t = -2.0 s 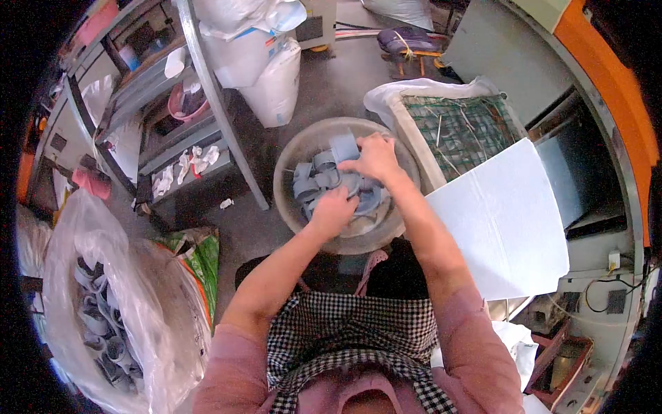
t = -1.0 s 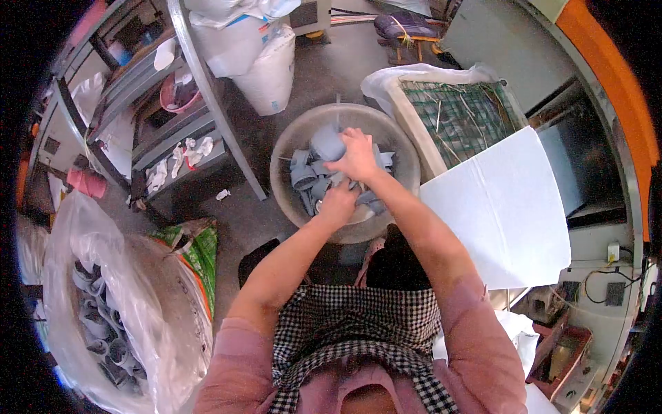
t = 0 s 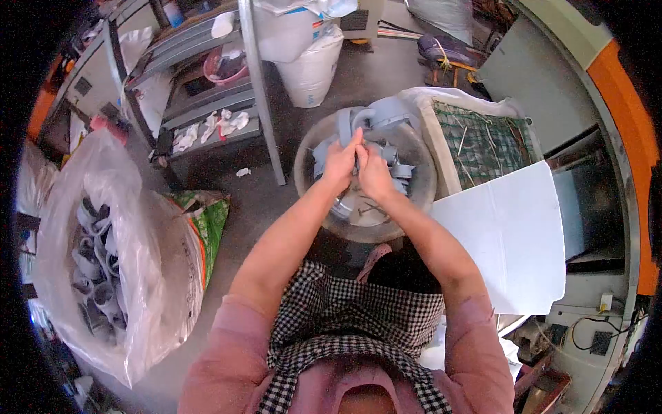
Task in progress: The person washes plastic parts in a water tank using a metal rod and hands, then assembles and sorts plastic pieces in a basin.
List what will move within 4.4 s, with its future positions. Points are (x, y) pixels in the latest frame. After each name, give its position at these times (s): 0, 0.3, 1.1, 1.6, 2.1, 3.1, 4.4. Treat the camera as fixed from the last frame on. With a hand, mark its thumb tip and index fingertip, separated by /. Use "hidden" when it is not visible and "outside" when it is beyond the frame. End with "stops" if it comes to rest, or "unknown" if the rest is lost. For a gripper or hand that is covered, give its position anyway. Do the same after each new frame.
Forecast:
bunch of gray plastic fittings: (346, 132) (284, 148) (104, 211) hidden hidden hidden hidden
gray plastic ring with hook: (387, 112) (343, 113) (324, 130) (427, 117) (602, 277) (542, 291) (542, 291)
white foam board: (507, 240) (507, 240) (507, 240) (507, 240) (499, 253) (453, 246) (467, 244)
long metal rod: hidden hidden hidden hidden hidden (510, 248) (530, 278)
left hand: (356, 129)/(362, 142) (314, 138)/(319, 150) (135, 227)/(134, 228) (94, 201)/(71, 199) (550, 275)/(581, 268) (513, 290)/(523, 288) (519, 293)/(523, 291)
right hand: (357, 148)/(362, 148) (320, 166)/(322, 159) (330, 150)/(325, 169) (441, 167)/(439, 163) (596, 298)/(589, 302) (486, 286)/(484, 282) (530, 318)/(533, 313)

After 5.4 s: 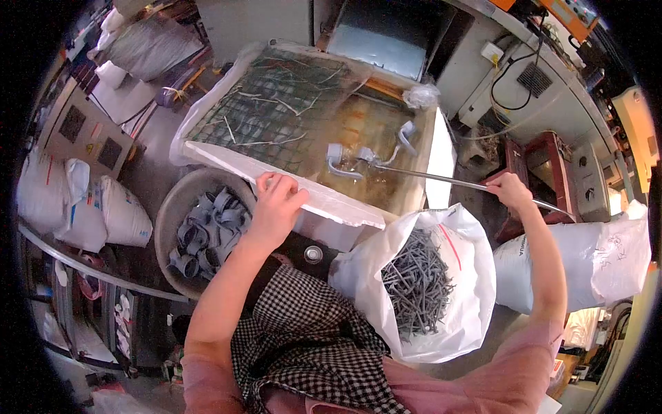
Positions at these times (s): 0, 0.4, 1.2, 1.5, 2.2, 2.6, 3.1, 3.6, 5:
gray plastic ring with hook: (335, 157) (335, 157) (335, 157) (335, 157) (326, 154) (319, 150) (327, 148) (323, 152) (346, 157)
gray plastic ring with hook: (367, 155) (346, 136) (326, 124) (325, 128) hidden hidden hidden hidden hidden
white foam board: (288, 188) (279, 184) (274, 184) (275, 185) (276, 184) (275, 185) (278, 188) (274, 186) (281, 184)
long metal rod: (471, 185) (444, 165) (409, 159) (441, 160) (393, 162) (437, 159) (447, 179) (393, 160) (457, 158)
right hand: (490, 190)/(490, 185) (460, 170)/(460, 167) (423, 162)/(426, 162) (475, 171)/(476, 169) (395, 165)/(398, 163) (469, 166)/(469, 162) (477, 187)/(477, 184) (405, 165)/(408, 167) (471, 162)/(470, 159)

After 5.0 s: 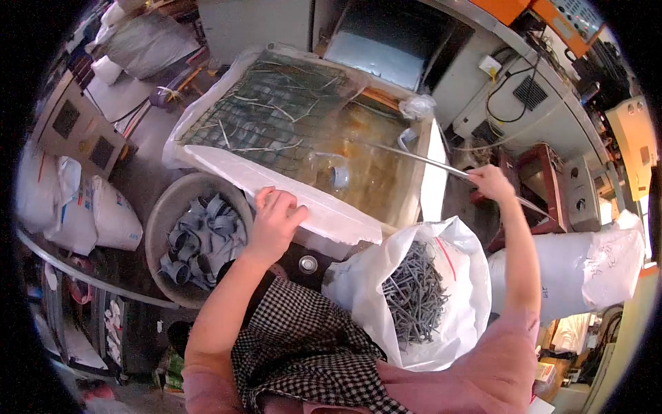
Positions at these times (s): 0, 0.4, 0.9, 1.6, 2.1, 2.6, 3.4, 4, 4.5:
gray plastic ring with hook: (408, 138) (411, 141) (394, 134) (338, 107) (339, 107) (347, 108) (337, 125) hidden hidden
white foam board: (284, 197) (287, 197) (284, 193) (279, 177) (279, 175) (278, 184) (277, 183) (271, 173) (273, 173)
long metal rod: (455, 172) (496, 182) (450, 173) (376, 143) (407, 149) (429, 158) (399, 156) (364, 151) (364, 155)
left hand: (296, 218)/(301, 213) (299, 217)/(305, 212) (297, 216)/(301, 212) (298, 209)/(300, 200) (299, 209)/(301, 201) (293, 217)/(299, 207) (295, 212)/(298, 205) (287, 208)/(290, 200) (290, 204)/(292, 198)
right hand: (469, 177)/(468, 173) (508, 185)/(511, 185) (465, 184)/(466, 185) (384, 150)/(385, 152) (424, 160)/(425, 158) (444, 169)/(445, 165) (416, 169)/(419, 173) (366, 150)/(364, 158) (367, 154)/(365, 161)

